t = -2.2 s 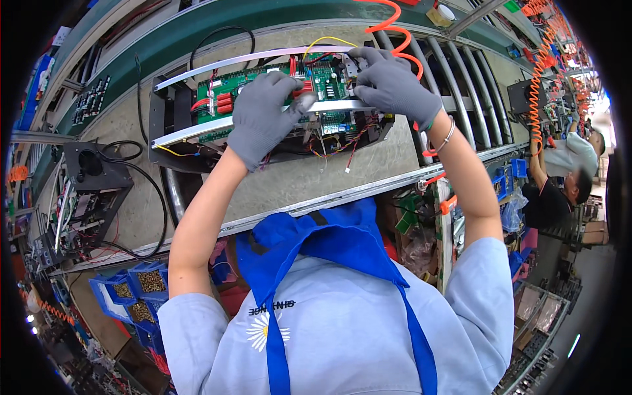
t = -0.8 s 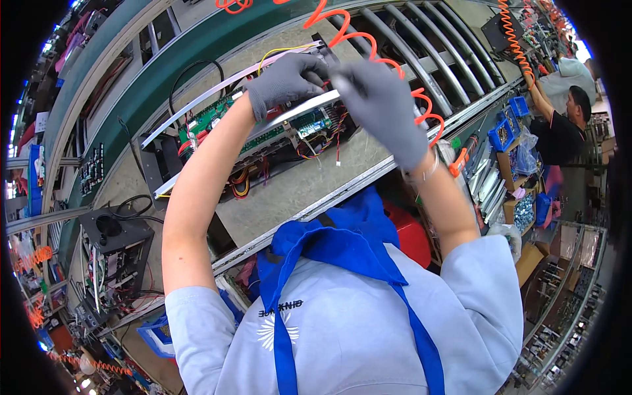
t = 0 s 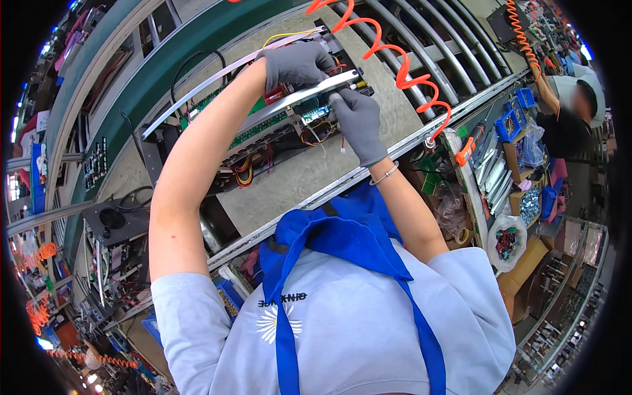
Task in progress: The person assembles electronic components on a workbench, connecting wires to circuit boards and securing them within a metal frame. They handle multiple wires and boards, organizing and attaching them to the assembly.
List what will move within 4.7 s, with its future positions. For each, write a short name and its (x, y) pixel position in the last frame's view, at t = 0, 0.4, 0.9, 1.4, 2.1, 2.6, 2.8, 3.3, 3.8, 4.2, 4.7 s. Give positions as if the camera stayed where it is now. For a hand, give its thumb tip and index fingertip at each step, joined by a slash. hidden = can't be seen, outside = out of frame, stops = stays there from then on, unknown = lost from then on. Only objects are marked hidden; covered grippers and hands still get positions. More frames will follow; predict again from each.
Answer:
short red connector lead: (336, 95) (337, 93) (339, 91) (340, 93) hidden hidden hidden hidden hidden hidden (332, 118)
left hand: (322, 82)/(329, 77) (326, 79)/(335, 73) (306, 64)/(314, 54) (305, 80)/(310, 66) (335, 93)/(340, 61) (326, 100)/(336, 64) (325, 99)/(332, 63) (316, 104)/(322, 67) (328, 105)/(323, 81) (323, 104)/(325, 63) (309, 100)/(328, 61)
right hand: (331, 96)/(329, 98) (335, 97)/(331, 102) (336, 97)/(332, 98) (340, 99)/(337, 93) (340, 105)/(338, 95) (361, 124)/(357, 118) (351, 121)/(346, 122) (338, 119)/(333, 124) (340, 127)/(335, 131) (332, 117)/(328, 121) (331, 122)/(326, 126)

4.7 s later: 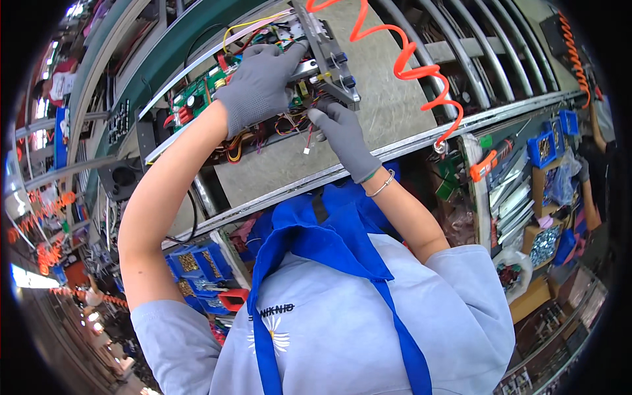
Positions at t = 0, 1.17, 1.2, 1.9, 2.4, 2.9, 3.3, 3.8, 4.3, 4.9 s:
short red connector lead: (315, 107) (303, 99) (303, 99) (300, 100) (297, 100) (296, 101) (303, 104) (304, 102) (305, 100) (326, 79)
left hand: (283, 88)/(306, 45) (284, 84)/(306, 46) (284, 83)/(306, 47) (280, 85)/(303, 44) (284, 81)/(307, 45) (281, 84)/(304, 48) (279, 86)/(303, 44) (295, 83)/(306, 45) (292, 112)/(308, 109) (228, 102)/(221, 94)
right hand: (311, 111)/(309, 114) (304, 99)/(302, 113) (304, 99)/(302, 113) (302, 100)/(299, 110) (298, 102)/(301, 119) (298, 102)/(300, 118) (305, 111)/(309, 116) (295, 97)/(305, 91) (316, 93)/(309, 96) (320, 87)/(324, 81)

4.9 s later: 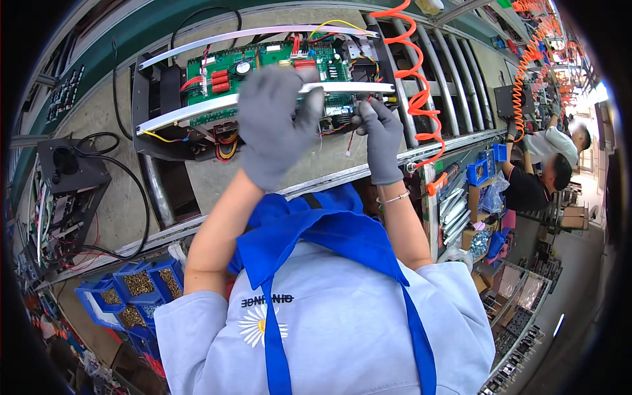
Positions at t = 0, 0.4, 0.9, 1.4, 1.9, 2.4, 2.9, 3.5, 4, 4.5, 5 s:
red and black wire with white plug: (352, 139) (352, 139) (352, 139) (338, 133) (338, 131) (358, 119) (353, 93) (354, 60) (350, 58) (350, 63) (347, 67)
left hand: (319, 88)/(312, 77) (307, 82)/(290, 85) (308, 81)/(289, 87) (328, 144)/(324, 128) (325, 138)/(324, 129) (359, 115)/(359, 100) (349, 77)/(349, 76) (350, 50)/(353, 50) (339, 59)/(346, 51) (338, 66)/(342, 55) (356, 130)/(358, 121)
right hand: (364, 104)/(359, 99) (364, 102)/(363, 99) (359, 102)/(359, 104) (344, 136)/(338, 134) (336, 133)/(327, 131) (363, 127)/(357, 123) (353, 104)/(352, 112) (391, 82)/(395, 72) (356, 65)/(355, 56) (360, 67)/(360, 58) (365, 79)/(372, 81)

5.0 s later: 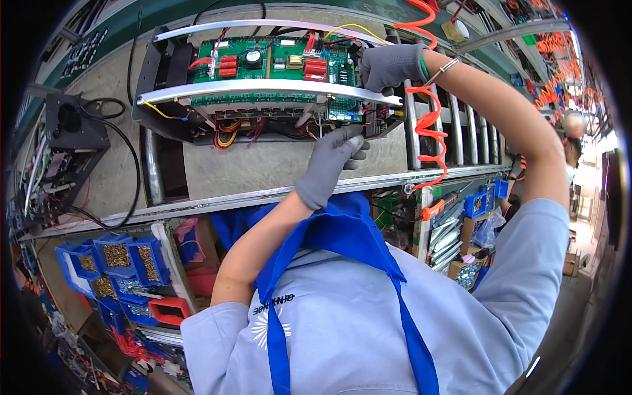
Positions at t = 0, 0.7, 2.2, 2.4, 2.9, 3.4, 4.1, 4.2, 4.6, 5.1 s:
red and black wire with white plug: (360, 75) (361, 75) hidden hidden hidden hidden hidden hidden (377, 65) hidden
left hand: (358, 139)/(362, 132) (364, 118)/(369, 120) (368, 111)/(372, 121) (368, 111)/(373, 122) (368, 111)/(374, 124) (369, 111)/(373, 121) (368, 123)/(372, 130) (356, 135)/(360, 138) (286, 166)/(291, 162) (326, 142)/(325, 136)
right hand: (376, 90)/(383, 94) (371, 93)/(379, 92) (371, 95)/(381, 98) (372, 95)/(383, 98) (370, 102)/(380, 99) (369, 102)/(381, 96) (373, 99)/(380, 97) (370, 79)/(378, 80) (395, 63)/(391, 58) (384, 67)/(404, 43)

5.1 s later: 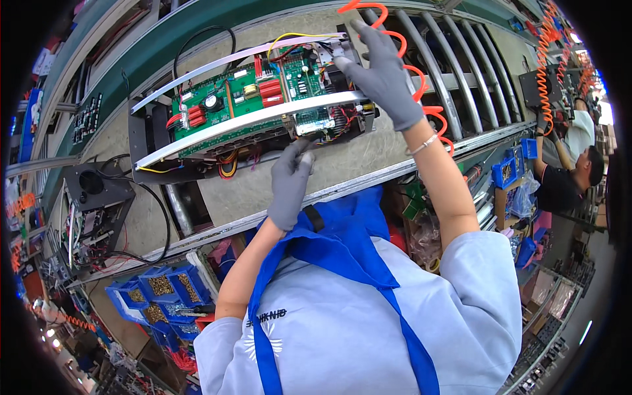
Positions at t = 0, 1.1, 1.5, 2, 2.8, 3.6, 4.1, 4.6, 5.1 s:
white ribbon cable: (309, 145) (309, 145) (309, 145) (309, 145) (309, 145) (309, 145) (309, 145) (309, 145) (314, 161)
thin red and black fan lead: hidden (348, 106) (328, 78) (314, 70) (335, 76) (335, 80) (331, 75) (337, 75) (337, 75)
left hand: (312, 152)/(313, 145) (347, 119)/(347, 108) (340, 139)/(338, 130) (301, 71)/(300, 54) (280, 87)/(261, 65) (283, 87)/(266, 68) (286, 87)/(270, 71) (297, 147)/(298, 142) (308, 150)/(322, 159)
right hand: (342, 61)/(357, 27) (343, 79)/(342, 80) (337, 77)/(338, 77) (323, 78)/(319, 73) (342, 79)/(351, 76) (337, 83)/(352, 82) (329, 83)/(347, 82) (348, 137)/(342, 121) (349, 164)/(355, 146)

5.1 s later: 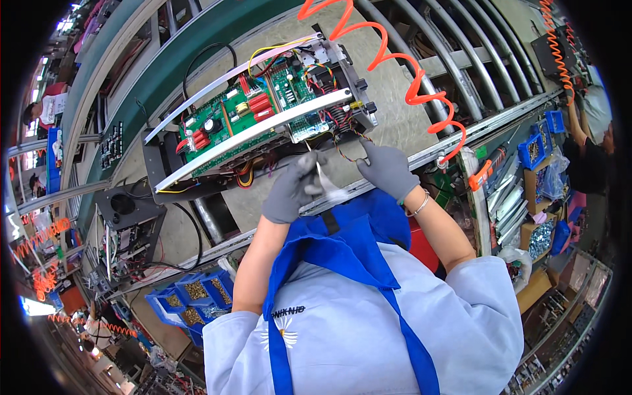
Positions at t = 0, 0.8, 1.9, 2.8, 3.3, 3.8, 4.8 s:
white ribbon cable: (318, 166) hidden (340, 78) (311, 52) (285, 82) (282, 81) (316, 74)
left hand: (311, 156)/(327, 162) (322, 110)/(329, 100) (335, 93)/(344, 75) (346, 113)/(346, 99) (271, 106)/(258, 91) (275, 82)/(269, 62) (260, 114)/(247, 118)
right hand: (361, 162)/(366, 142) (380, 73)/(370, 58) (346, 64)/(335, 65) (313, 42)/(318, 34) (282, 81)/(278, 64) (291, 79)/(283, 69) (326, 68)/(325, 63)

